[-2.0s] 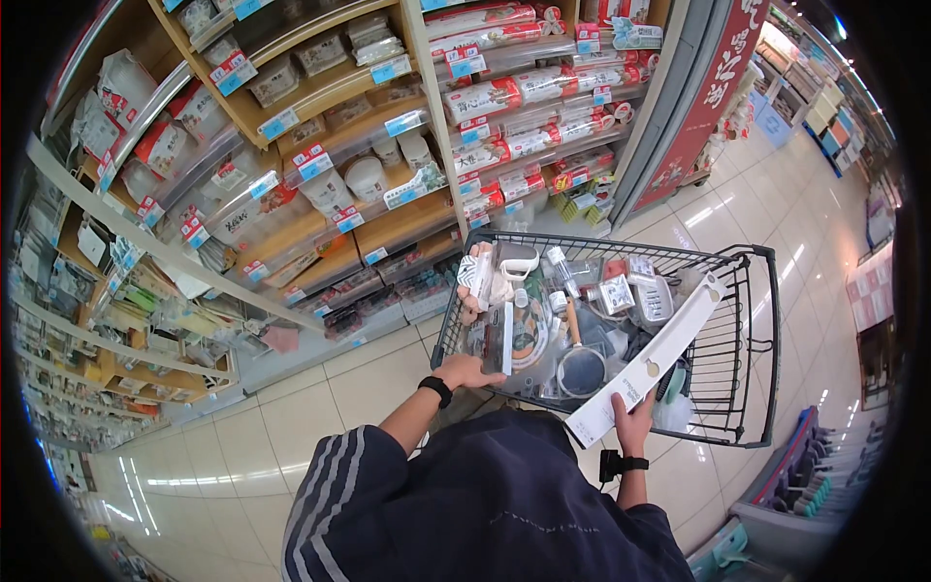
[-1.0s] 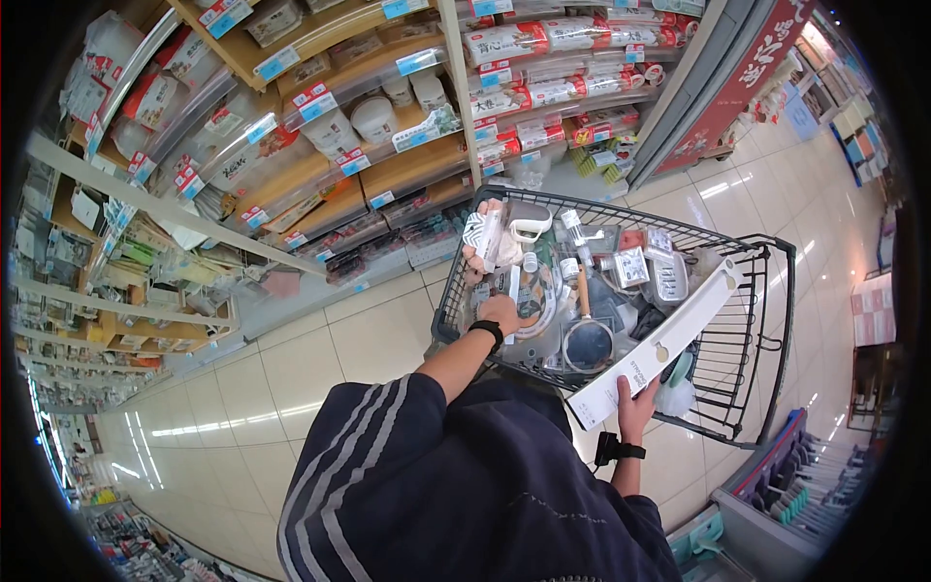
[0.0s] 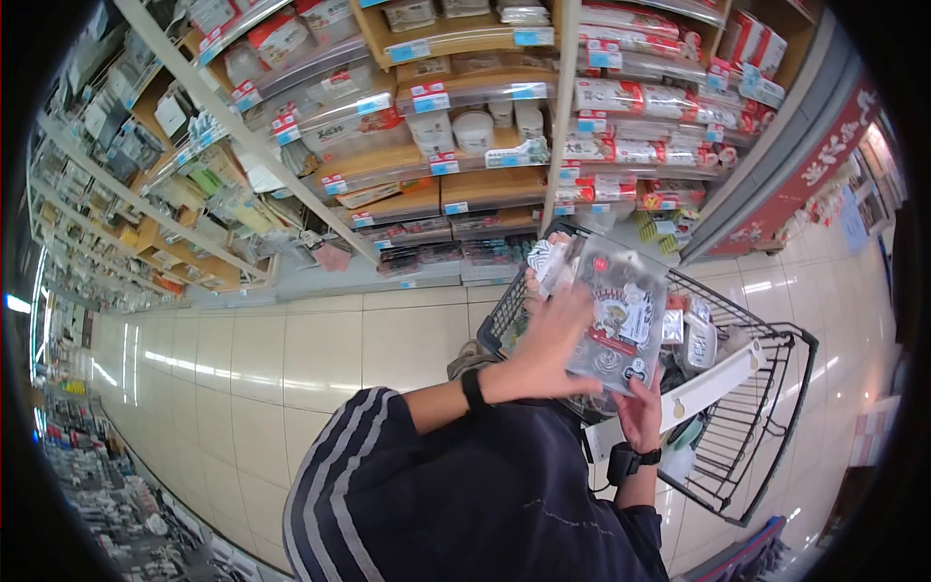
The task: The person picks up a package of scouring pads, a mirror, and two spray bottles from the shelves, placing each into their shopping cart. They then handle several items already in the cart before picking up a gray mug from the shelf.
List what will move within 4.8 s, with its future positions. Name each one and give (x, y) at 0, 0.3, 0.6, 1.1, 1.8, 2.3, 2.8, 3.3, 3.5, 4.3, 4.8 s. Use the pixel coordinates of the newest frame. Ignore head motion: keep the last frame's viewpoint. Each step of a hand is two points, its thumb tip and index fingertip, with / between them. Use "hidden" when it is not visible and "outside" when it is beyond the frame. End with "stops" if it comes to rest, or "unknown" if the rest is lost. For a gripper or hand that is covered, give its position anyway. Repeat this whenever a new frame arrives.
black wire shopping cart: (662, 367) (662, 367) (662, 367) (637, 373) (603, 400) (543, 450) (487, 471) (448, 477) (434, 471) (395, 439) (357, 431)
package of steel scouring pads: (617, 314) (616, 307) (559, 294) (327, 259) (159, 347) (131, 398) (104, 368) (92, 321) (94, 295) (106, 194) (140, 220)
left hand: (592, 367)/(593, 306) (566, 347)/(571, 325) (520, 330)/(517, 304) (337, 305)/(333, 288) (178, 382)/(176, 363) (151, 429)/(147, 410) (120, 398)/(118, 381) (102, 346)/(103, 332) (104, 321)/(105, 307) (108, 223)/(112, 213) (141, 239)/(145, 232)
right hand: (633, 381)/(644, 353) (615, 388)/(635, 347) (570, 401)/(597, 359) (518, 414)/(552, 383) (504, 421)/(537, 416) (434, 482)/(466, 473) (383, 490)/(413, 489) (364, 491)/(384, 499) (344, 466)/(362, 474) (305, 408)/(320, 412) (287, 416)/(298, 418)

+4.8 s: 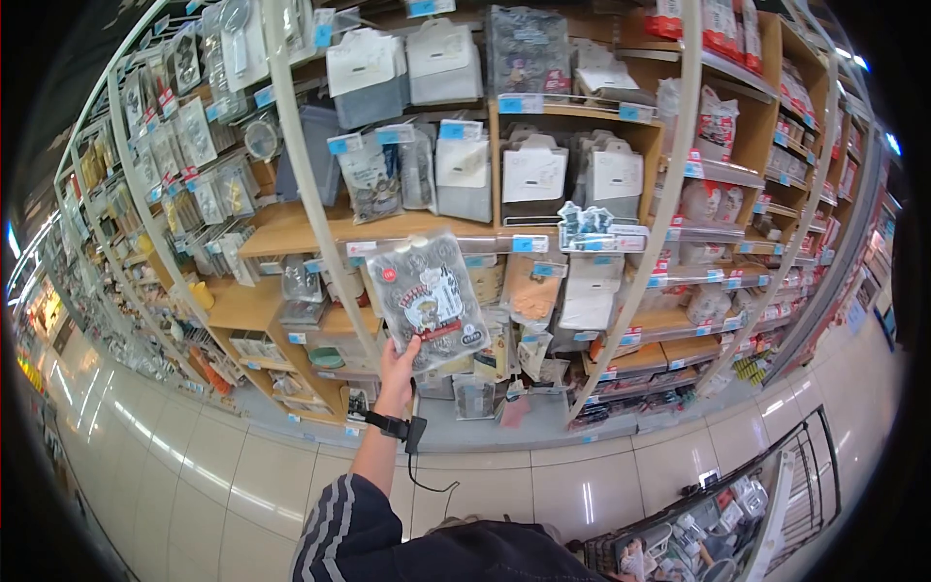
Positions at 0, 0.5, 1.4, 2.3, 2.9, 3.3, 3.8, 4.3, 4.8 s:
black wire shopping cart: (720, 521) (699, 526) (693, 529) (639, 572) outside outside outside stops
package of steel scouring pads: (428, 301) (382, 341) (341, 389) (255, 403) (254, 360) (260, 343) (271, 324) (282, 342) (282, 347)
left hand: (417, 337)/(410, 327) (376, 372)/(373, 364) (336, 414)/(334, 410) (248, 425)/(253, 421) (243, 378)/(249, 376) (247, 360)/(253, 358) (257, 339)/(264, 337) (268, 351)/(276, 354) (267, 356)/(275, 358)
right hand: (609, 565)/(615, 563) (589, 568)/(600, 568) (584, 560)/(599, 567) (534, 577)/(550, 581) outside (368, 571)/(380, 581) (330, 559)/(339, 567) (329, 557)/(338, 566) (340, 559)/(350, 569)

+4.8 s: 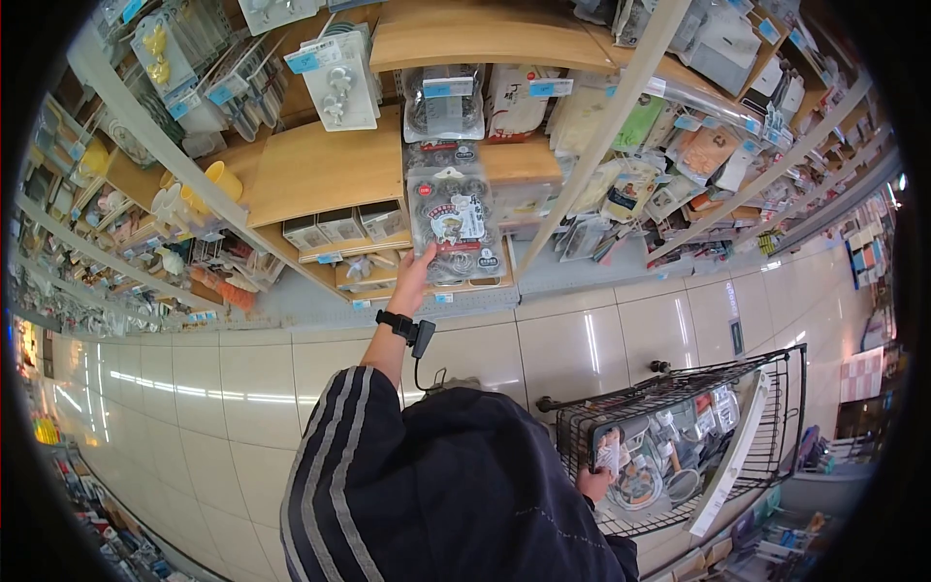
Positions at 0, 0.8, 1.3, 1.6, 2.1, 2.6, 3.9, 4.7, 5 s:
black wire shopping cart: (679, 444) (692, 437) stops
package of steel scouring pads: (455, 223) (478, 272) (474, 260) (517, 278) (539, 293) (547, 297) (467, 203) (443, 165) (443, 165)
left hand: (433, 244)/(435, 243) (454, 290)/(453, 287) (441, 282)/(444, 277) (479, 294)/(487, 291) (435, 220)/(425, 208) (435, 112)/(424, 105) (391, 97)/(405, 101) (415, 105)/(409, 101) (410, 122)/(390, 117)
right hand: (586, 467)/(598, 471) (605, 462)/(616, 466) (600, 456)/(617, 467) (575, 371)/(577, 358) (557, 322)/(556, 312) (567, 320)/(570, 307) (504, 222)/(502, 207) (513, 238)/(508, 237) (594, 323)/(589, 322)

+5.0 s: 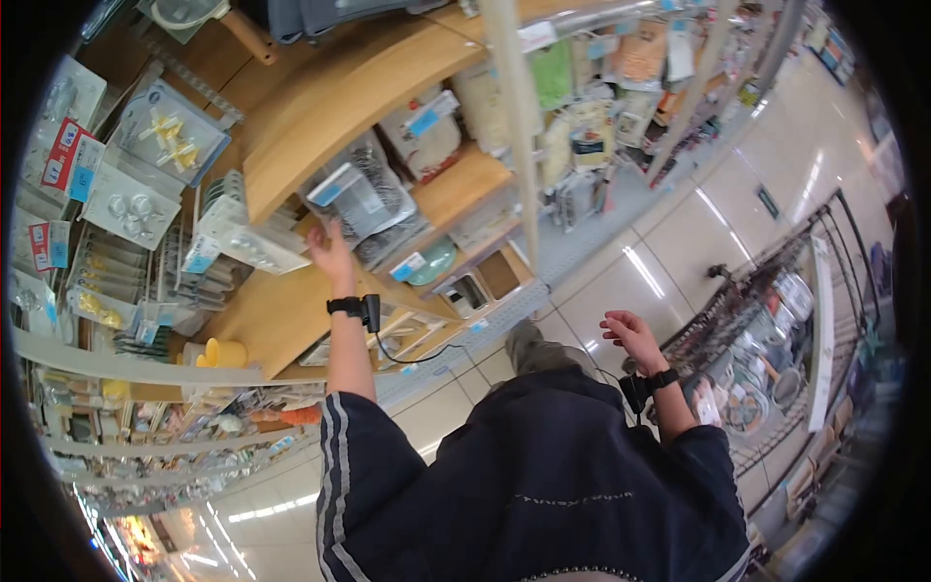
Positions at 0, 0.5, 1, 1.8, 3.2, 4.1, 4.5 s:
green patterned oval package: hidden (758, 420) (751, 414) (813, 412) (675, 441) (725, 448) (645, 534)
green patterned oval package: hidden hidden hidden (792, 429) (779, 351) (724, 405) (660, 478)
left hand: (334, 222)/(317, 225) (446, 319)/(440, 313) (548, 384)/(542, 379) (769, 420)/(775, 370) (641, 464)/(632, 441) (681, 499)/(676, 463) (621, 532)/(596, 520)
right hand: (611, 319)/(607, 317) (727, 418)/(730, 412) (757, 422)/(770, 408) (813, 434)/(815, 434) (759, 411)/(753, 410) (721, 446)/(714, 424) (682, 473)/(699, 427)

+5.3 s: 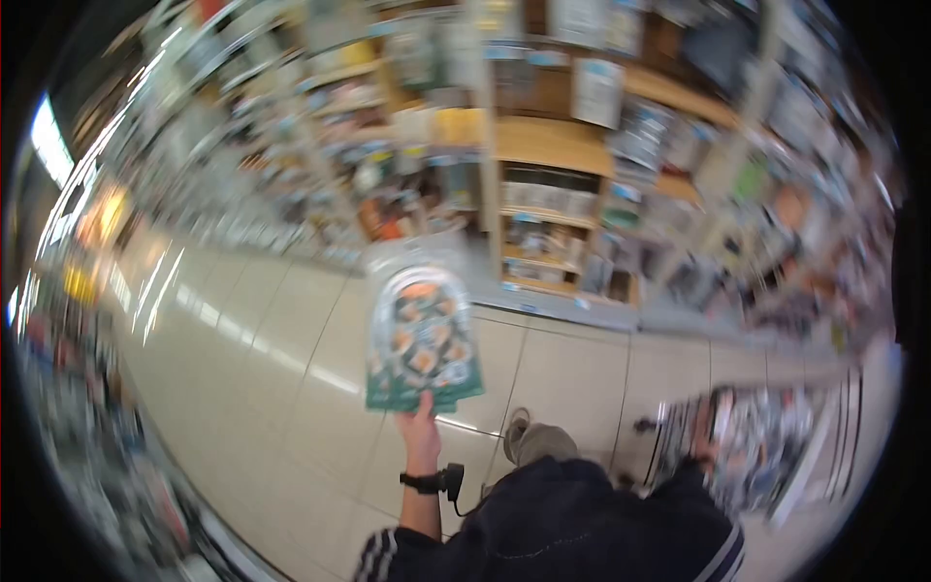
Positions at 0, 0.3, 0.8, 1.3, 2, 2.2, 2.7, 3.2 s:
black wire shopping cart: (756, 444) (750, 471) (623, 479) stops
green patterned oval package: (415, 323) (437, 292) (508, 222) (411, 229) (333, 229) (315, 219) (313, 198) (323, 194)
green patterned oval package: (429, 330) (447, 303) (515, 232) (415, 239) (338, 239) (316, 226) (314, 204) (320, 198)
green patterned oval package: hidden (709, 478) (651, 474) (553, 459) (326, 289) (306, 240) (304, 208) (309, 197)
left hand: (424, 394)/(407, 378) (426, 363)/(415, 340) (470, 271)/(470, 255) (372, 261)/(378, 247) (305, 253)/(315, 244) (288, 244)/(299, 232) (268, 208)/(300, 202) (310, 205)/(324, 193)
right hand: (698, 428)/(713, 429) (663, 466)/(674, 476) (632, 471)/(626, 485) (548, 490)/(550, 491) (338, 288)/(339, 289) (340, 232)/(343, 231) (352, 205)/(351, 205) (337, 181)/(357, 177)

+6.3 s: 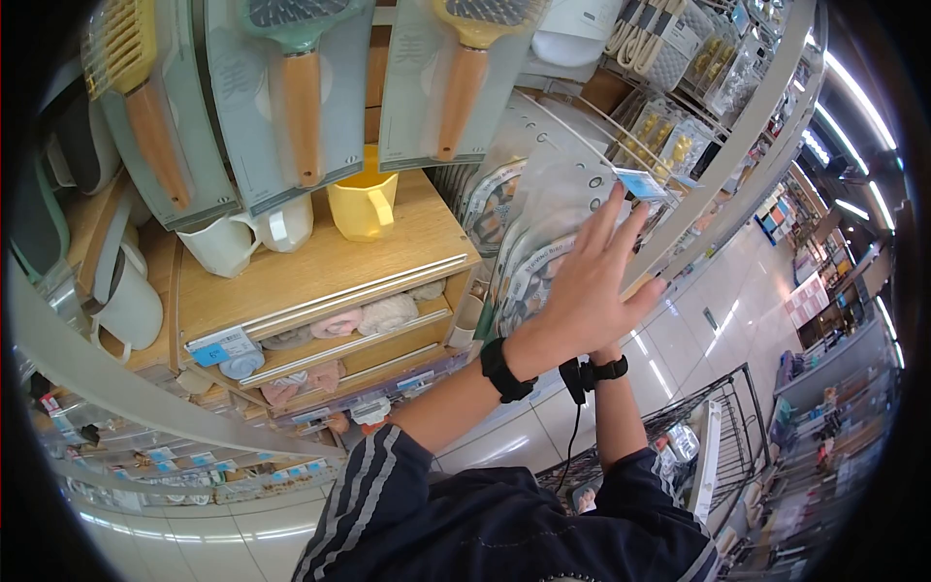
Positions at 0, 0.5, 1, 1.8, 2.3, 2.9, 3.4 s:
green patterned oval package: hidden (553, 282) (559, 267) (567, 255) (523, 213) stops
green patterned oval package: hidden (561, 286) (564, 271) (571, 259) (525, 217) stops
green patterned oval package: hidden (568, 290) (569, 277) (576, 263) (526, 222) stops
left hand: (654, 285)/(639, 208) (599, 249)/(589, 199) (563, 226)/(567, 213) (554, 188)/(557, 173) (567, 269)/(556, 229) (535, 446)/(533, 437) (577, 506)/(573, 498)

